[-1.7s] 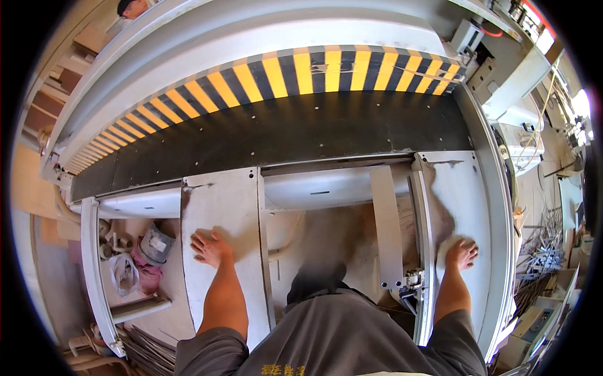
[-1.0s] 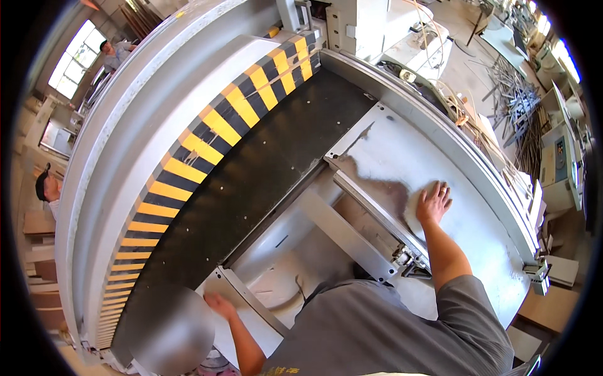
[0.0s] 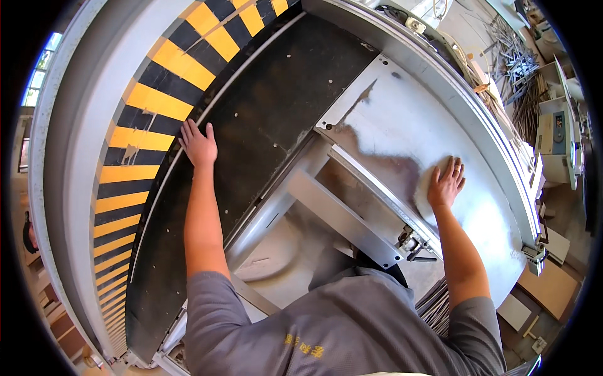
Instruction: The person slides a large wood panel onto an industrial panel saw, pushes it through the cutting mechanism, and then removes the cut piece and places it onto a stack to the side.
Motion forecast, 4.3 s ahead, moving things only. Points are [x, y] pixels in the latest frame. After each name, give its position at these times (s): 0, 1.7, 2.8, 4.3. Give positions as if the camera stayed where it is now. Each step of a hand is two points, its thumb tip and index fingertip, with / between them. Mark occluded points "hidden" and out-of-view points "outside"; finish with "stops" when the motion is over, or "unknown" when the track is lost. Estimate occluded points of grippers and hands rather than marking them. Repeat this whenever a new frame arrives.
long thin wood offcut strip: [191, 134] [579, 158] hidden hidden
left hand: [209, 123]/[190, 118] [392, 327]/[399, 315] [292, 320]/[280, 322] [404, 375]/outside
right hand: [438, 168]/[454, 157] [550, 196]/[545, 185] [476, 250]/[487, 238] [444, 293]/[448, 292]

